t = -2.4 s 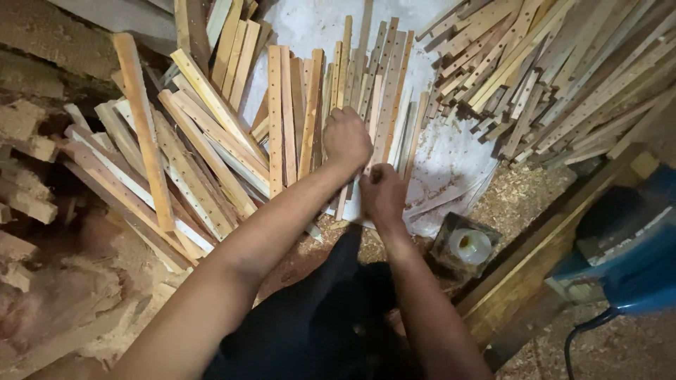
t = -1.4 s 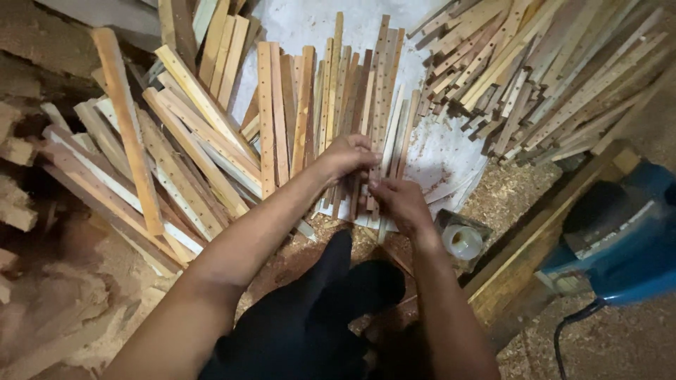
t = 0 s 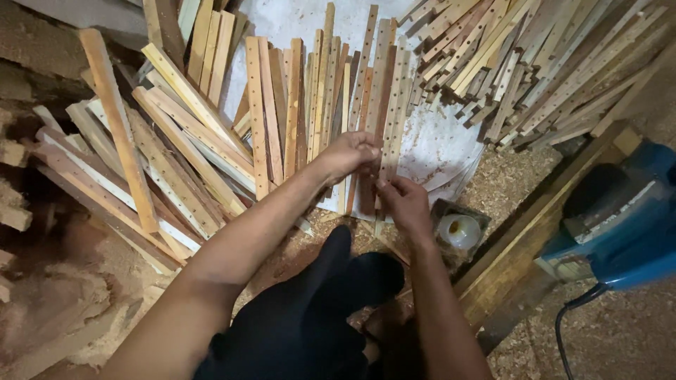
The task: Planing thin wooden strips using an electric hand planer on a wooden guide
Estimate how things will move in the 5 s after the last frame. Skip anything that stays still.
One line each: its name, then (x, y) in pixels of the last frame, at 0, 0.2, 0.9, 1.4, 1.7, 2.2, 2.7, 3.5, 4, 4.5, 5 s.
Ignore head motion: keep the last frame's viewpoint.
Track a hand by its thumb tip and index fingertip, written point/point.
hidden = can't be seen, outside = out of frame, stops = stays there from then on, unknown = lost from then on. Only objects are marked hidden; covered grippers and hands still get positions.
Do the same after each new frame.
bunch of thin drilled wooden strips: (388, 132) (391, 138) (373, 138) (385, 151) (396, 150) (398, 152) (405, 149) (567, 233) (557, 231) (567, 246) (601, 243)
blue electric hand planer: (615, 220) (615, 220) (615, 220) (615, 220) (615, 220) (615, 220) (615, 220) (615, 220) (613, 228) (571, 276) (538, 337)
left hand: (376, 152)/(378, 146) (376, 156)/(381, 150) (368, 138)/(363, 131) (361, 139)/(356, 138) (353, 123)/(343, 111) (353, 134)/(354, 133) (401, 161)/(395, 147) (549, 245)/(534, 219) (563, 252)/(555, 211) (550, 259)/(569, 231) (604, 244)/(652, 257)
right hand: (379, 183)/(379, 189) (373, 189)/(379, 197) (362, 192)/(364, 191) (370, 199)/(381, 196) (381, 204)/(386, 199) (383, 205)/(391, 199) (386, 209)/(392, 199) (497, 271)/(511, 288) outside outside outside

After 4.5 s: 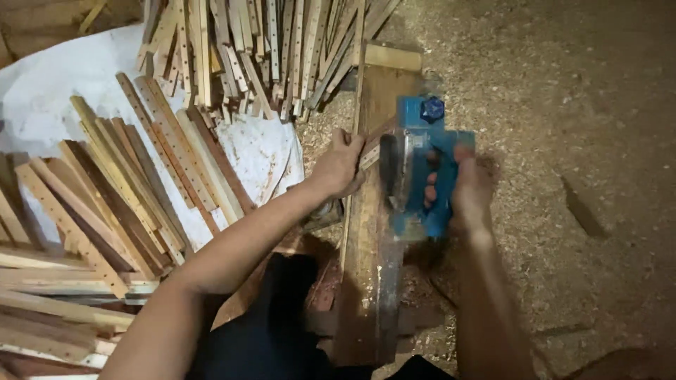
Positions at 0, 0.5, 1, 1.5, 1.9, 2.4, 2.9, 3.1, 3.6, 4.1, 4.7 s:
bunch of thin drilled wooden strips: (364, 156) (382, 139) (389, 131) (389, 129) (387, 138) (386, 134) (387, 137) (385, 139) (385, 135) (390, 127) (396, 118)
blue electric hand planer: (425, 169) (430, 231) (399, 223) (403, 223) (420, 210) (428, 248) (437, 251) (438, 254) (395, 251) (393, 211) (392, 200)
left hand: (361, 174)/(359, 144) (385, 138)/(413, 126) (364, 117)/(404, 112) (373, 117)/(404, 109) (419, 114)/(413, 95) (425, 142)/(395, 133) (402, 149)/(396, 146) (390, 139)/(381, 152) (408, 125)/(408, 85) (407, 108)/(409, 87) (405, 79)/(402, 70)
right hand: (458, 148)/(435, 158) (461, 216)/(426, 243) (414, 217)/(394, 221) (432, 218)/(409, 235) (467, 191)/(430, 198) (475, 241)/(441, 240) (488, 245)/(452, 247) (484, 246)/(452, 248) (414, 261)/(395, 263) (413, 206)/(391, 208) (410, 192)/(391, 215)

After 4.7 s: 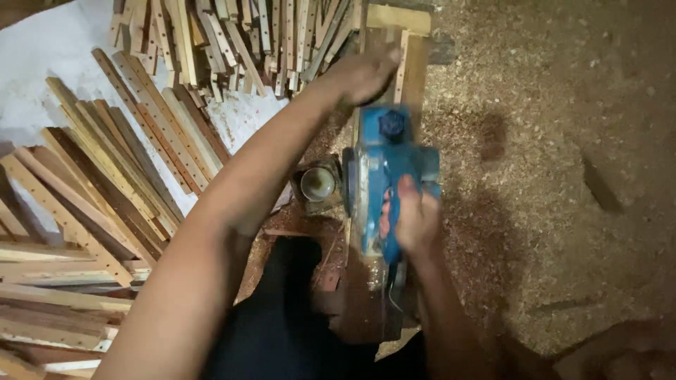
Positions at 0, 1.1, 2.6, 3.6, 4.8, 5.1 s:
bunch of thin drilled wooden strips: (391, 97) (377, 116) (374, 125) (351, 130) (332, 117) (343, 118)
blue electric hand planer: (391, 182) (407, 223) (457, 164) (441, 128) (403, 81) (403, 81)
left hand: (399, 53)/(397, 41) (406, 101)/(399, 50) (389, 136)/(379, 115) (352, 131)/(353, 132) (342, 144)/(337, 137) (339, 139)/(335, 142)
right hand: (406, 180)/(387, 205) (431, 236)/(411, 236) (511, 144)/(470, 157) (486, 96)/(452, 121) (344, 187)/(333, 190) (339, 193)/(341, 193)

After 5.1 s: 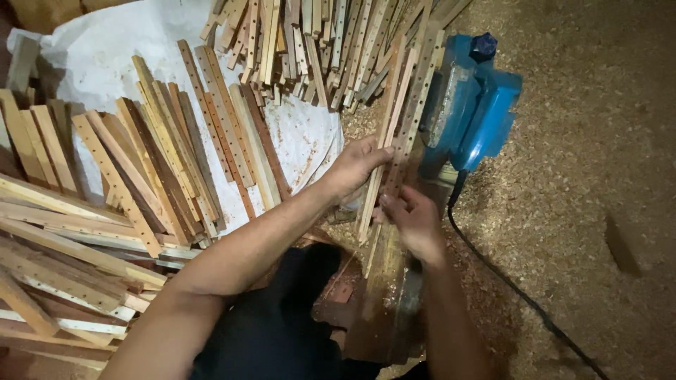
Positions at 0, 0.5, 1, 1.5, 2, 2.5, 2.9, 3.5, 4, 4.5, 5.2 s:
bunch of thin drilled wooden strips: (401, 132) (392, 131) (401, 138) (403, 133) (420, 130) (404, 130) (387, 124) (417, 158) (422, 141) (427, 132) (445, 84)
blue electric hand planer: (468, 106) (468, 106) (468, 106) (468, 106) (468, 106) (468, 106) (466, 111) (482, 199) (446, 245) (432, 209) (442, 162)
left hand: (396, 149)/(390, 151) (398, 152)/(395, 145) (387, 155)/(390, 152) (395, 141)/(390, 141) (380, 135)/(399, 137) (421, 166)/(388, 133) (400, 143)/(378, 112) (407, 173)/(411, 151) (410, 121)/(448, 117) (410, 123)/(444, 117) (440, 73)/(459, 55)
right hand: (383, 199)/(383, 200) (376, 210)/(378, 201) (377, 210)/(385, 209) (375, 205)/(384, 200) (387, 205)/(395, 196) (363, 210)/(380, 213) (519, 87)/(484, 100) (518, 180)/(492, 187) (464, 254)/(441, 255) (449, 206)/(426, 218) (467, 143)/(440, 168)

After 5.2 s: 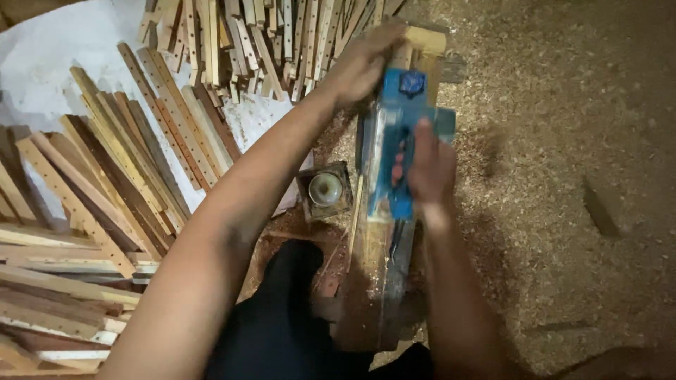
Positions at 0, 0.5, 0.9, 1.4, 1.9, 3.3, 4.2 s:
bunch of thin drilled wooden strips: (395, 61) (380, 164) (377, 130) (368, 130) (352, 124) (350, 136) (347, 144)
blue electric hand planer: (401, 146) (403, 46) (448, 116) (441, 105) (428, 104) stops
left hand: (391, 48)/(409, 26) (330, 73)/(333, 33) (385, 132)/(366, 89) (366, 134)/(375, 125) (381, 134)/(347, 110) (357, 133)/(349, 133) (371, 151)/(347, 126)
right hand: (425, 122)/(402, 151) outside/(413, 36) (505, 67)/(465, 96) (492, 66)/(458, 86) (331, 193)/(354, 181) (340, 201)/(347, 191) (414, 151)/(421, 161)

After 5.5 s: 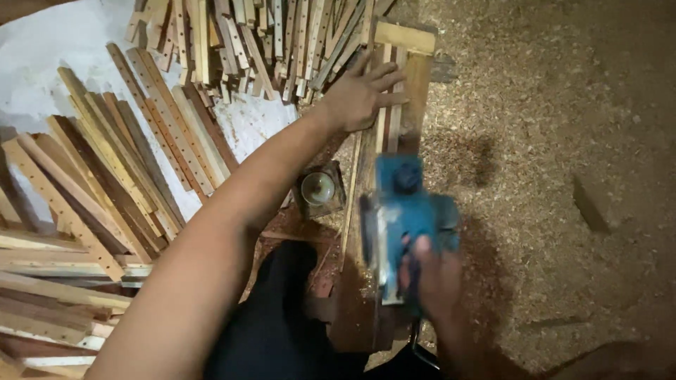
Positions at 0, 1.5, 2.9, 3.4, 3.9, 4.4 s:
bunch of thin drilled wooden strips: (387, 125) (377, 166) (390, 126) (391, 119) (393, 120) (393, 74)
blue electric hand planer: (407, 230) (392, 49) (420, 226) (399, 213) (395, 233) (394, 163)
left hand: (372, 108)/(406, 97) (327, 54)/(317, 20) (384, 116)/(409, 103) (373, 108)/(411, 96) (377, 104)/(411, 93) (382, 66)/(404, 49)
right hand: (421, 244)/(402, 247) outside/(395, 42) (451, 233)/(424, 236) (418, 217)/(398, 232) (408, 251)/(388, 251) (412, 151)/(398, 169)

